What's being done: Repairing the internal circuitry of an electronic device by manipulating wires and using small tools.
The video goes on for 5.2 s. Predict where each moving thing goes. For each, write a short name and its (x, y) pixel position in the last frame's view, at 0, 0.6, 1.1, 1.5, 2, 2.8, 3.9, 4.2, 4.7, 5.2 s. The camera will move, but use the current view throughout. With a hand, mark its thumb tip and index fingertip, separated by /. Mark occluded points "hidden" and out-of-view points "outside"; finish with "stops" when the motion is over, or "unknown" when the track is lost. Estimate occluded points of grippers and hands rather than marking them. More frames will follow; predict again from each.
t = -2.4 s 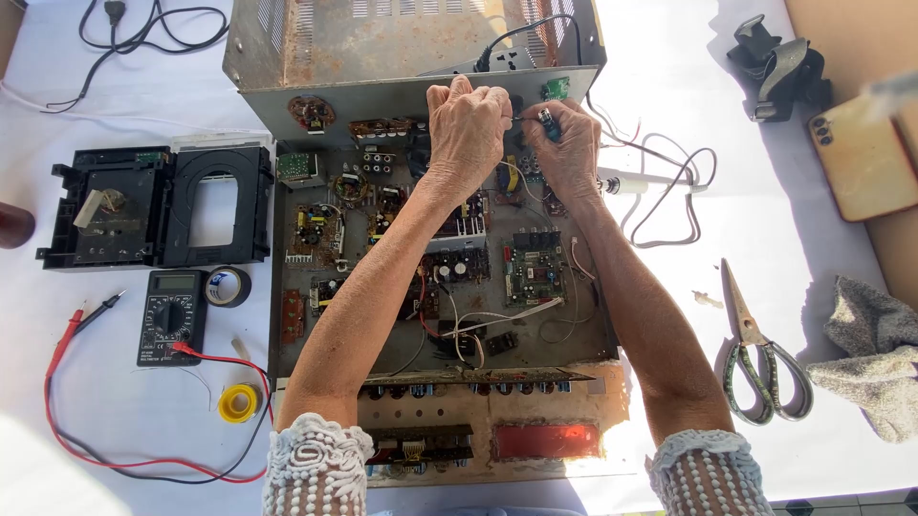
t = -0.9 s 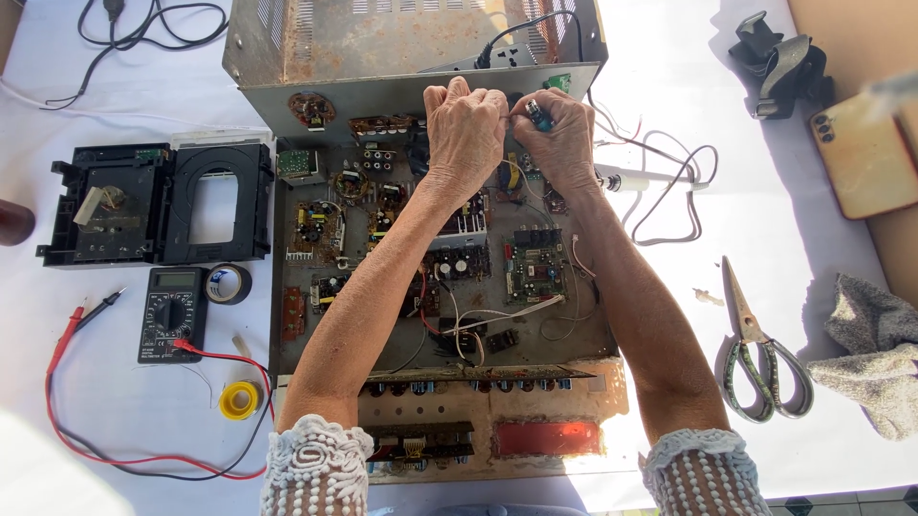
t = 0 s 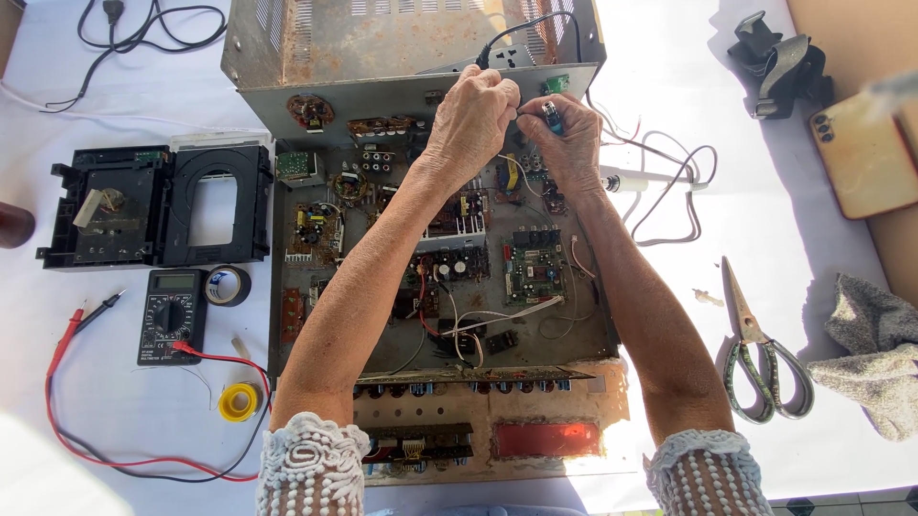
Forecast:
small blue lighter: (552, 118) (555, 120) (530, 129) (521, 131) (550, 125) (536, 118) (559, 119) stops
thin black wire: (518, 113) (513, 116) (508, 121) (508, 125) (514, 121) (510, 125) (502, 127) (528, 118) (538, 122) (534, 125)
left hand: (507, 101)/(508, 112) (489, 112)/(499, 121) (490, 118)/(495, 122) (496, 120)/(502, 124) (495, 110)/(503, 124) (502, 130)/(496, 131) (498, 141)/(494, 127) (522, 130)/(532, 106) (537, 127)/(537, 128) (533, 129)/(525, 141)
right hand: (519, 118)/(522, 115) (526, 123)/(523, 121) (522, 128)/(519, 118) (512, 128)/(521, 123) (520, 126)/(519, 116) (511, 118)/(521, 116) (532, 106)/(535, 104) (535, 105)/(535, 100) (542, 117)/(550, 116) (535, 120)/(539, 114)

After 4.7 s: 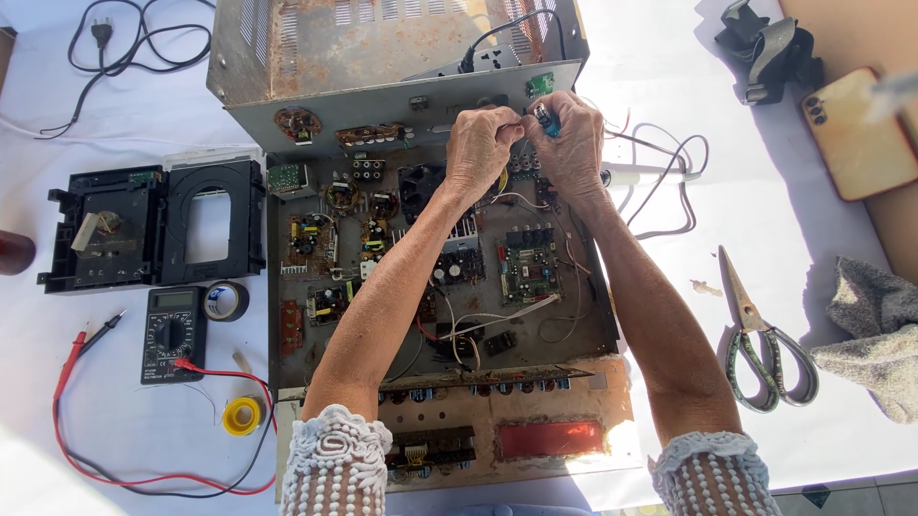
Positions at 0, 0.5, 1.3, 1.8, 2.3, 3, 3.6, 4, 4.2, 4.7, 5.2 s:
small blue lighter: (546, 120) (544, 124) (546, 133) (541, 134) (528, 138) (538, 122) (572, 98) (553, 117) (547, 119) (527, 132) (552, 119)
right hand: (525, 118)/(533, 116) (518, 121)/(521, 115) (536, 134)/(546, 123) (532, 137)/(541, 126) (522, 150)/(541, 123) (523, 123)/(538, 117) (542, 101)/(539, 99) (522, 123)/(525, 118) (520, 121)/(521, 118) (518, 126)/(527, 119) (537, 119)/(532, 114)

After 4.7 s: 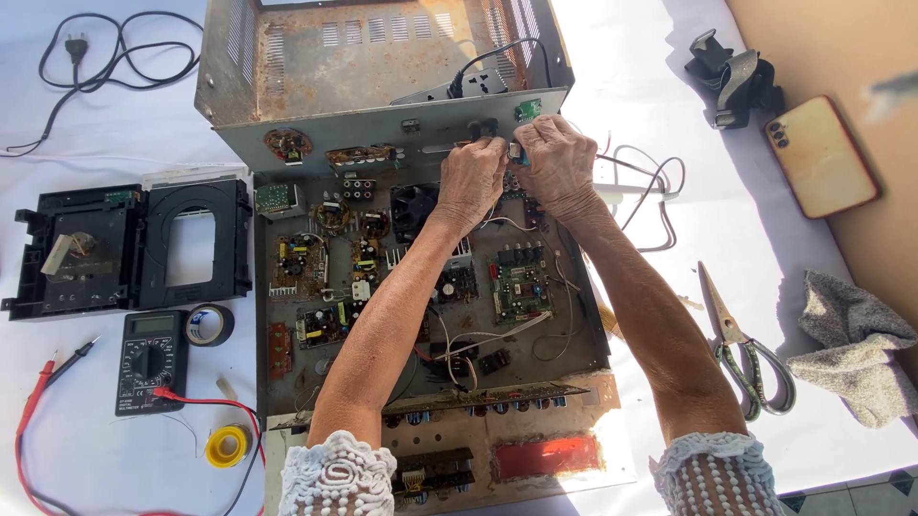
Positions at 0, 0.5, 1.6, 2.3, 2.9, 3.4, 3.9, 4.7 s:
small blue lighter: (519, 153) (543, 141) (541, 129) (771, 423) (684, 234) (546, 137) (536, 137) (554, 119)
left hand: (504, 156)/(501, 162) (512, 159)/(502, 162) (506, 155)/(502, 164) (512, 152)/(511, 156) (515, 149)/(516, 142) (514, 150)/(514, 148) (509, 154)/(511, 154) (508, 149)/(506, 157)
right hand: (510, 148)/(520, 141) (528, 141)/(523, 137) (526, 139)/(536, 139) (728, 429)/(719, 432) (637, 227)/(636, 220) (526, 144)/(526, 136) (524, 144)/(529, 138) (530, 109)/(527, 104)

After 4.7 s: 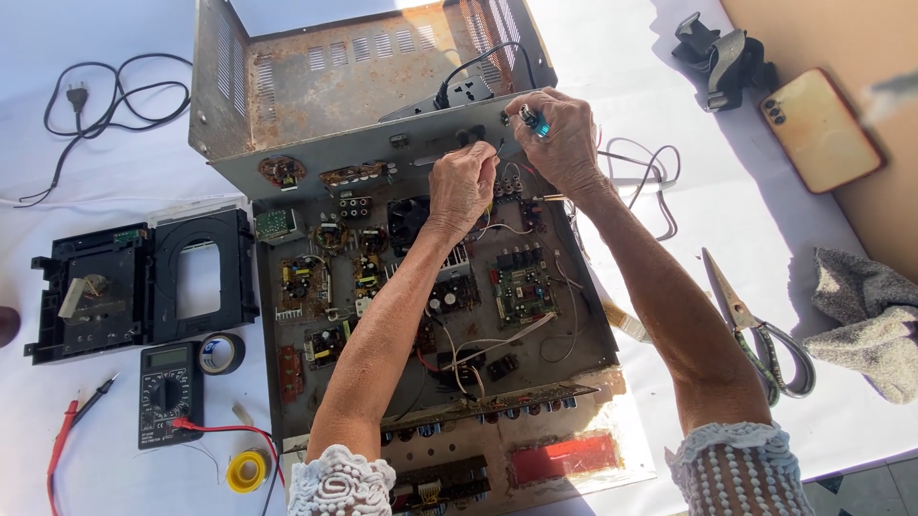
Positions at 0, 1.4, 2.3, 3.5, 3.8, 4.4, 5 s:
small blue lighter: (535, 122) (528, 154) (511, 149) (784, 363) (858, 489) (516, 142) (506, 155)
right hand: (511, 115)/(507, 111) (505, 153)/(515, 141) (504, 146)/(509, 147) (740, 371)/(729, 373) (815, 484)/(801, 474) (495, 149)/(497, 134) (493, 168)/(515, 145)

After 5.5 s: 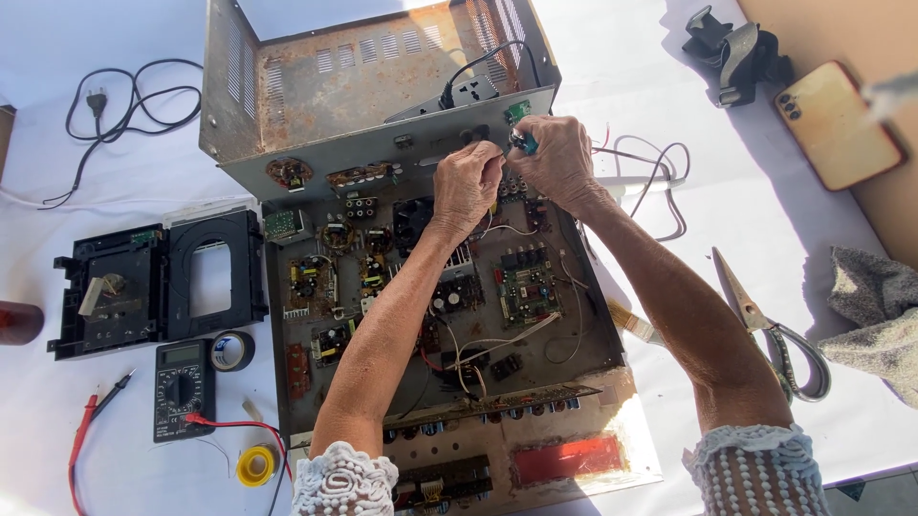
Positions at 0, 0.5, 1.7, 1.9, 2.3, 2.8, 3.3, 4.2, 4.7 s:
small blue lighter: (524, 142) (528, 142) (628, 240) (637, 179) (501, 150) (504, 143) (506, 148) (524, 142) (537, 137)
thin black wire: (505, 152) (510, 156) (502, 151) (493, 149) (481, 149) (483, 148) (480, 156) (491, 148) (496, 144)
left hand: (500, 158)/(501, 159) (505, 160)/(505, 161) (497, 145)/(498, 147) (489, 146)/(489, 149) (475, 157)/(480, 154) (471, 155)/(479, 151) (470, 150)/(475, 153) (485, 156)/(492, 141) (499, 143)/(499, 141)
right hand: (512, 146)/(515, 143) (508, 162)/(508, 154) (602, 259)/(634, 255) (596, 178)/(605, 190) (475, 163)/(478, 151) (479, 153)/(482, 151) (475, 158)/(481, 155) (489, 147)/(495, 143) (496, 141)/(507, 134)

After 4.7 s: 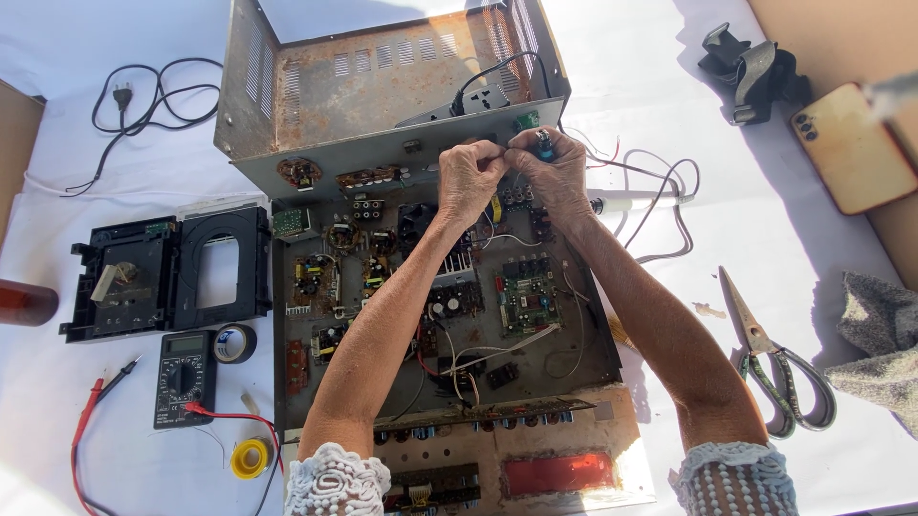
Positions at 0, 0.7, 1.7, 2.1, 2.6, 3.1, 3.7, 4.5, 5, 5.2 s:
small blue lighter: (545, 146) (526, 151) (531, 159) (546, 154) (545, 151) (523, 160) (530, 159) (524, 168) (520, 155) (519, 154)
thin black wire: (505, 152) (510, 155) (515, 162) (520, 168) (518, 166) (513, 169) (514, 170) (510, 170) (506, 164) (505, 163)
left hand: (508, 152)/(508, 149) (504, 162)/(508, 160) (513, 169)/(511, 169) (515, 171)/(513, 171) (511, 175)/(511, 176) (512, 173)/(511, 174) (510, 173)/(508, 174) (507, 171)/(506, 174) stops
right hand: (504, 150)/(515, 142) (514, 156)/(520, 146) (522, 161)/(521, 152) (524, 176)/(526, 167) (516, 170)/(523, 162) (511, 176)/(530, 160) (513, 174)/(535, 167) (513, 173)/(527, 165) (506, 167)/(524, 158) (503, 161)/(524, 157)

